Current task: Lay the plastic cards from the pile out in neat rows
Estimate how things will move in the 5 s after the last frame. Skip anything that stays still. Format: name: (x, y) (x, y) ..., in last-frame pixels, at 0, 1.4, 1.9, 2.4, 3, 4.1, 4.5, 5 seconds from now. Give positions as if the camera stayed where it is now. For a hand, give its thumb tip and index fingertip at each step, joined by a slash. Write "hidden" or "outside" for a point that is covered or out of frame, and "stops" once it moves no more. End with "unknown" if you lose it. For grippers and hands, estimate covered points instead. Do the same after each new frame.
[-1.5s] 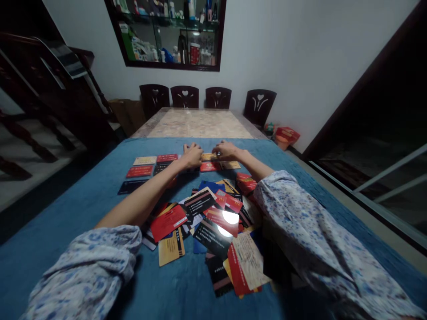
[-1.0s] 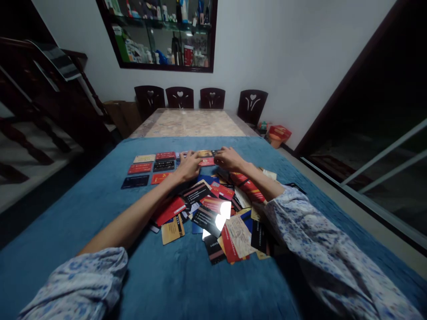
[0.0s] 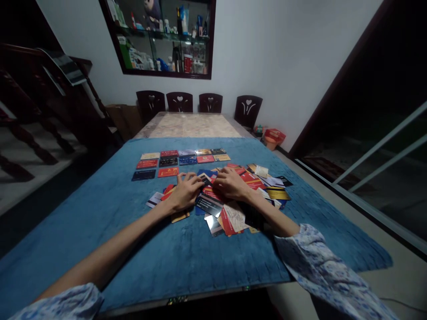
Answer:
black card with white lettering: (209, 205) (209, 205) (209, 200) (209, 193) (211, 188) (206, 190) stops
left hand: (199, 190)/(206, 186) (204, 206)/(206, 205) (199, 196)/(204, 196) (194, 193)/(204, 188) (197, 194)/(204, 191) (199, 194)/(205, 190) (199, 194)/(206, 188) (194, 195)/(203, 184)
right hand: (215, 186)/(214, 188) (213, 205)/(213, 202) (215, 199)/(212, 198) (220, 193)/(216, 193) (220, 187)/(220, 189) (208, 190)/(208, 190) (209, 190)/(207, 189) (216, 193)/(209, 183)

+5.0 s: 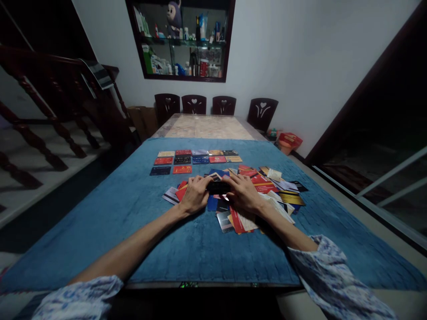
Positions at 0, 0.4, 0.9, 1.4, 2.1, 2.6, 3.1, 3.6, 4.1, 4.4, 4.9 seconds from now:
black card with white lettering: (219, 188) (218, 186) (217, 187) (211, 184) (191, 174) (182, 162) (182, 159) stops
left hand: (206, 191)/(215, 182) (206, 191)/(213, 180) (208, 194)/(212, 180) (201, 190)/(207, 179) (183, 179)/(187, 169) (176, 170)/(179, 161) (175, 166)/(179, 160) stops
right hand: (227, 192)/(220, 181) (224, 195)/(219, 178) (224, 195)/(220, 179) (217, 194)/(214, 178) (199, 180)/(197, 168) (191, 169)/(190, 161) (190, 165)/(188, 160) stops

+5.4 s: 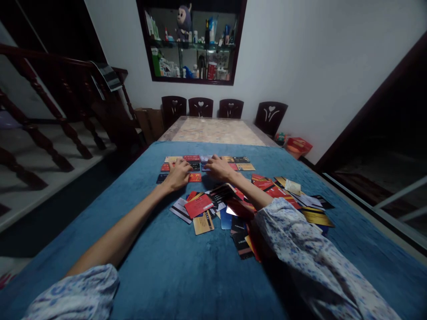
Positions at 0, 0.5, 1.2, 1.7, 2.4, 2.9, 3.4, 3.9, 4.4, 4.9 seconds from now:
black card with white lettering: (221, 193) (221, 193) (223, 194) (224, 193) (229, 194) (230, 185) (226, 185) (222, 188) stops
left hand: (189, 174)/(193, 173) (205, 185)/(209, 183) (222, 202)/(223, 194) (223, 201)/(221, 201) (224, 196)/(222, 199) (218, 191)/(222, 193) (214, 189)/(219, 183) (214, 190)/(219, 188) (209, 191)/(216, 185) (209, 192)/(216, 184)
right hand: (207, 173)/(205, 171) (226, 186)/(223, 184) (228, 199)/(223, 191) (226, 198)/(223, 192) (234, 191)/(228, 189) (234, 182)/(230, 178) (229, 183)/(219, 177) (222, 189)/(217, 183) (233, 191)/(226, 185) (232, 195)/(223, 184)

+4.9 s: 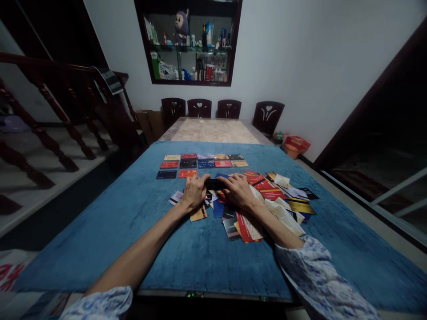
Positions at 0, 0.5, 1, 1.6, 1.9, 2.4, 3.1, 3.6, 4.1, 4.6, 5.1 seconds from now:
black card with white lettering: (215, 184) (216, 182) (215, 183) (211, 185) (207, 183) (197, 176) (188, 166) (187, 163) stops
left hand: (204, 186)/(210, 179) (205, 185)/(210, 177) (206, 189)/(210, 175) (202, 192)/(206, 180) (198, 189)/(203, 178) (189, 182)/(194, 173) (181, 174)/(186, 165) (181, 170)/(185, 164) stops
right hand: (225, 188)/(217, 179) (223, 188)/(218, 175) (221, 189)/(220, 175) (217, 192)/(216, 179) (214, 190)/(213, 178) (204, 183)/(203, 171) (195, 173)/(195, 166) (195, 169)/(194, 163) stops

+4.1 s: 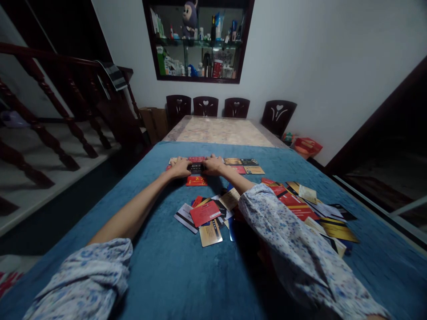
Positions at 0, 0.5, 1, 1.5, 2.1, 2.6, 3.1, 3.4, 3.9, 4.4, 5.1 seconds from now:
red plastic card: (205, 212) (205, 212) (205, 212) (205, 212) (205, 212) (205, 212) (205, 212) (203, 211) (204, 209) (204, 206) (204, 199)
left hand: (188, 174)/(192, 168) (187, 174)/(191, 169) (187, 174)/(191, 170) (187, 174)/(191, 171) (185, 177)/(190, 174) (191, 190)/(196, 187) (197, 205)/(201, 203) (202, 222)/(200, 214) (201, 222)/(196, 220) (193, 214)/(199, 213) (192, 203)/(200, 196)
right hand: (203, 173)/(203, 167) (203, 173)/(202, 168) (202, 173)/(201, 168) (203, 173)/(201, 167) (208, 174)/(205, 173) (215, 185)/(212, 183) (216, 207)/(213, 200) (211, 219)/(207, 205) (212, 217)/(210, 210) (212, 207)/(208, 204) (216, 196)/(210, 191)

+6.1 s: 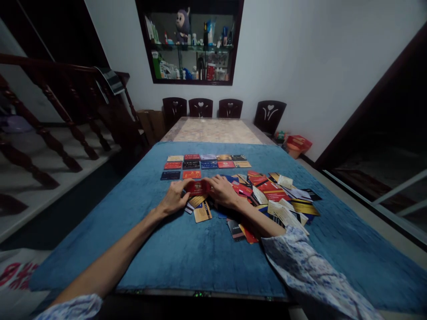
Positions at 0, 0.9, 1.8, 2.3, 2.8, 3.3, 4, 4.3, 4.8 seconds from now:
red plastic card: (197, 188) (199, 188) (212, 179) (221, 172) (224, 165) stops
left hand: (188, 193)/(194, 182) (190, 195)/(194, 182) (203, 186)/(207, 176) (213, 177)/(216, 170) (217, 170)/(221, 164) stops
right hand: (208, 191)/(201, 180) (209, 195)/(204, 180) (221, 186)/(217, 174) (230, 177)/(226, 171) (233, 170)/(229, 164) (232, 168)/(228, 161) stops

